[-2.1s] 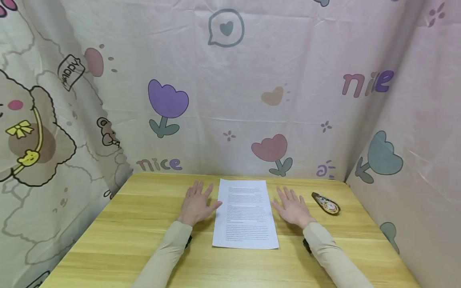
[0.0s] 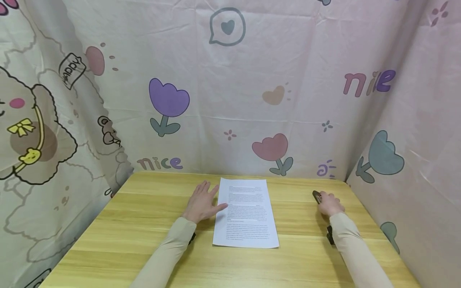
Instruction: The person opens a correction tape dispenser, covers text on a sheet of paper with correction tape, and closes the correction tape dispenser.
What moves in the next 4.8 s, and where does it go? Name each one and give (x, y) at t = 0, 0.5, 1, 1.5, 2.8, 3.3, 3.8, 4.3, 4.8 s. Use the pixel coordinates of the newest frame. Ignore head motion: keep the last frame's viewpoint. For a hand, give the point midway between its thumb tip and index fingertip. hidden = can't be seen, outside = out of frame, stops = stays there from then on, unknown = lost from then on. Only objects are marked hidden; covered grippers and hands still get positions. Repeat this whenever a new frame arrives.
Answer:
correction tape dispenser: (323, 202) (310, 198) (288, 197) (266, 197) (247, 196) stops
small dark dispenser cap: (316, 194) (303, 193) (280, 191) (257, 193) (234, 193) (234, 197) (232, 197) (222, 194) (207, 196)
left hand: (218, 196) (217, 194) (217, 192) (220, 197) (234, 194) (233, 199) (231, 199) (223, 195) (206, 201)
right hand: (320, 201) (308, 201) (283, 200) (261, 200) (236, 199) (235, 203) (235, 202) (238, 201) (239, 202)

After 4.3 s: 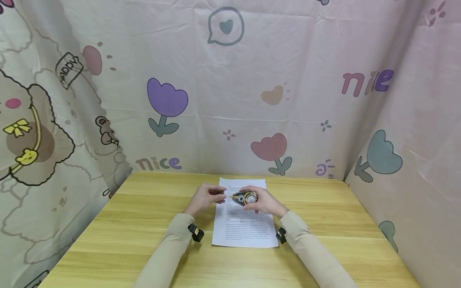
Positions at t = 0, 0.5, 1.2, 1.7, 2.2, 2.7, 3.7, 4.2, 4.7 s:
correction tape dispenser: (246, 198) (248, 199) (250, 198) (251, 195) (251, 197) (251, 200) (249, 205) (247, 207) (244, 209)
small dark dispenser cap: (221, 194) (206, 196) hidden hidden hidden (190, 203) stops
left hand: (222, 196) (205, 201) (188, 203) (184, 203) (192, 202) (218, 211) (224, 218) stops
right hand: (237, 201) (239, 202) (243, 202) (243, 199) (244, 201) (244, 206) (241, 213) (239, 216) (236, 218)

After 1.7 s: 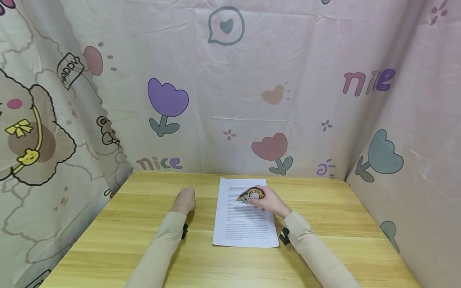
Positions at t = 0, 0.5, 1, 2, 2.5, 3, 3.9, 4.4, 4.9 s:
correction tape dispenser: (251, 195) (252, 197) (252, 199) (249, 205) (248, 207) (244, 209) stops
left hand: (185, 203) (193, 202) (219, 210) (224, 218) stops
right hand: (244, 199) (244, 201) (244, 206) (242, 213) (240, 216) stops

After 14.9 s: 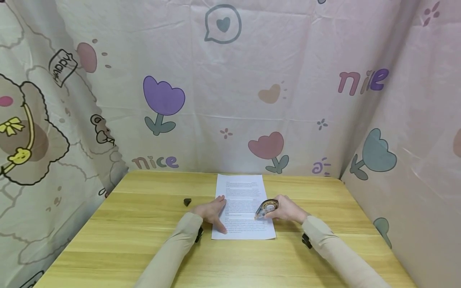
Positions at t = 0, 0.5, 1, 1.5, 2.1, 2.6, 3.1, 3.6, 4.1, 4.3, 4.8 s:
correction tape dispenser: (267, 208) (269, 208) (269, 207) (269, 207) (269, 206) (269, 206) (269, 207) (269, 206) (271, 205) (272, 202) (268, 195)
right hand: (263, 217) (265, 217) (266, 217) (266, 217) (263, 216) (264, 216) (264, 218) (264, 217) (266, 216) (266, 212) (260, 202)

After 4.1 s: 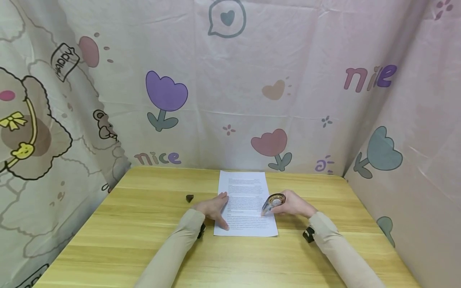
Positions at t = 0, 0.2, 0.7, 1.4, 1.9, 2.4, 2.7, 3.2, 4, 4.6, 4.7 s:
correction tape dispenser: (274, 202) (275, 199) (270, 193) (269, 190) (268, 189) (263, 190) (260, 192) (259, 192) (257, 193) (250, 197) (249, 198)
small dark dispenser cap: (189, 198) (189, 198) (189, 198) (201, 194) (210, 192) (232, 191) (237, 191) (241, 192) (240, 193) (237, 193) (236, 193)
right hand: (268, 213) (268, 210) (262, 200) (261, 190) (260, 191) (257, 194) (253, 196) (250, 196) (248, 196) (242, 200) (242, 200)

